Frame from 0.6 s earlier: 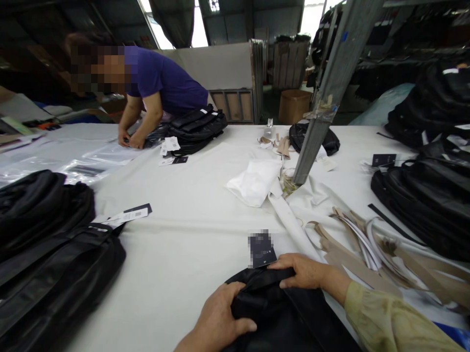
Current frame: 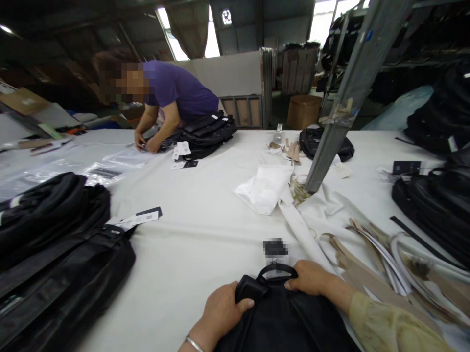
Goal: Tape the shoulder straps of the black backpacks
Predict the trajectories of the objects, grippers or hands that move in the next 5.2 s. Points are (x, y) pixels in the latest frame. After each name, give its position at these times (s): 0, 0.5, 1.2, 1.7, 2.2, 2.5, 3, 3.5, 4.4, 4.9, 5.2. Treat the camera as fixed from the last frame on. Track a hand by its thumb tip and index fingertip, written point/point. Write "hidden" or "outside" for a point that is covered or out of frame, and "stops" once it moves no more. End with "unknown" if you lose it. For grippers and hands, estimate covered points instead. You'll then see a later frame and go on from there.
black backpack: (290, 321) (288, 303) (281, 324) outside outside outside outside outside outside outside outside
left hand: (249, 301)/(243, 295) (246, 301)/(240, 292) (272, 328)/(280, 300) outside outside outside outside unknown
right hand: (288, 287)/(296, 283) (296, 281)/(300, 278) (308, 333)/(303, 294) outside/(315, 349) outside outside outside outside unknown

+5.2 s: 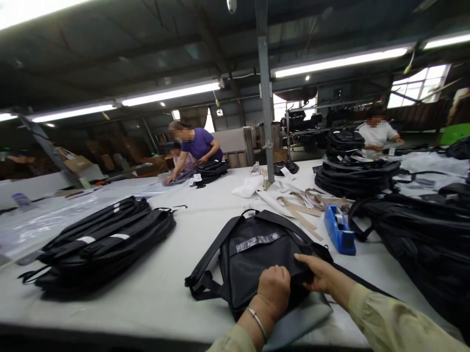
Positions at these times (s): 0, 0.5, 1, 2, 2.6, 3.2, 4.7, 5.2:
left hand: (285, 279)/(286, 277) (253, 308)/(256, 279) (250, 290)/(255, 287) (244, 312)/(242, 297) (235, 288)/(241, 278) (223, 290)/(226, 295) (229, 293)/(243, 281) (244, 284)/(257, 277)
right hand: (296, 256)/(297, 265) (301, 264)/(304, 260) (282, 277)/(280, 254) (263, 282)/(255, 281) (262, 287)/(254, 284) (250, 299)/(252, 280) (280, 291)/(275, 282) (279, 291)/(273, 286)

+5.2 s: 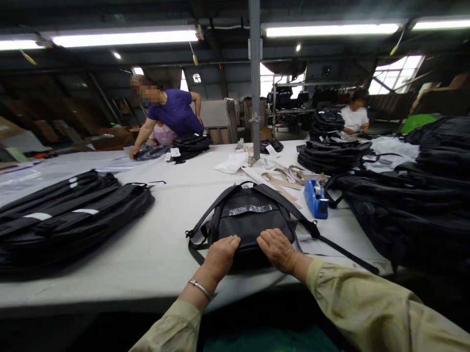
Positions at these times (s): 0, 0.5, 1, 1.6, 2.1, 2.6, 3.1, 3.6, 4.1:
left hand: (231, 246)/(243, 239) (226, 252)/(241, 243) (247, 262)/(244, 248) (258, 250)/(265, 233) (256, 253)/(267, 235) (259, 261)/(267, 237) (258, 254)/(273, 240) (263, 259)/(278, 245) (248, 269)/(255, 247)
right hand: (263, 248)/(257, 245) (245, 282)/(229, 272) (291, 252)/(289, 246) (286, 238)/(285, 236) (287, 242)/(287, 239) (279, 239)/(275, 236) (293, 236)/(290, 237) (256, 234)/(252, 230) (276, 253)/(265, 240)

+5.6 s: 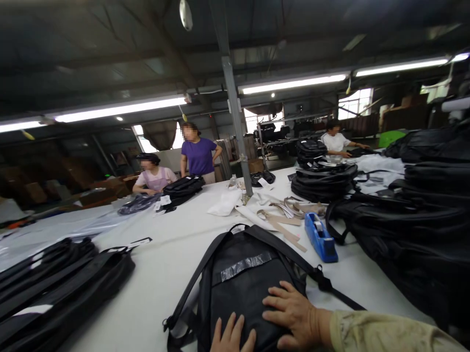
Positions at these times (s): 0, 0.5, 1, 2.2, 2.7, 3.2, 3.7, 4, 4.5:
black backpack: (250, 291) (250, 297) (245, 322) (265, 343) (264, 330) (269, 327) (261, 333) (257, 324) (243, 314)
right hand: outside/(263, 321) (293, 258)/(293, 255) (291, 247)/(294, 243) (264, 251)/(264, 249) unknown

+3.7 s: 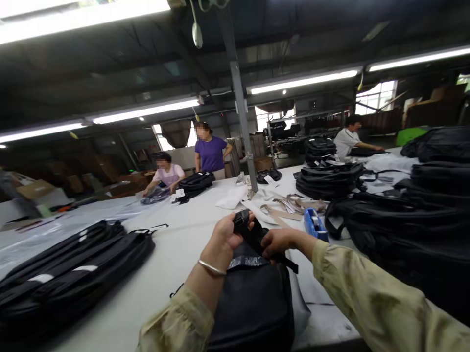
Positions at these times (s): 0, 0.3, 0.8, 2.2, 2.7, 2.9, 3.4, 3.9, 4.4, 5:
black backpack: (250, 295) (247, 289) (238, 284) hidden hidden hidden (236, 272) (233, 283) (236, 285) (229, 290)
brown paper strip: (289, 229) (289, 229) (289, 229) (286, 226) (292, 236) (294, 241) (302, 256) (301, 258) (289, 278) (250, 272)
left hand: (238, 214)/(247, 210) (235, 210)/(244, 206) (254, 276)/(258, 277) unknown
right hand: (264, 261)/(265, 256) (264, 263)/(262, 261) (264, 255)/(262, 252) (294, 240)/(294, 238) unknown

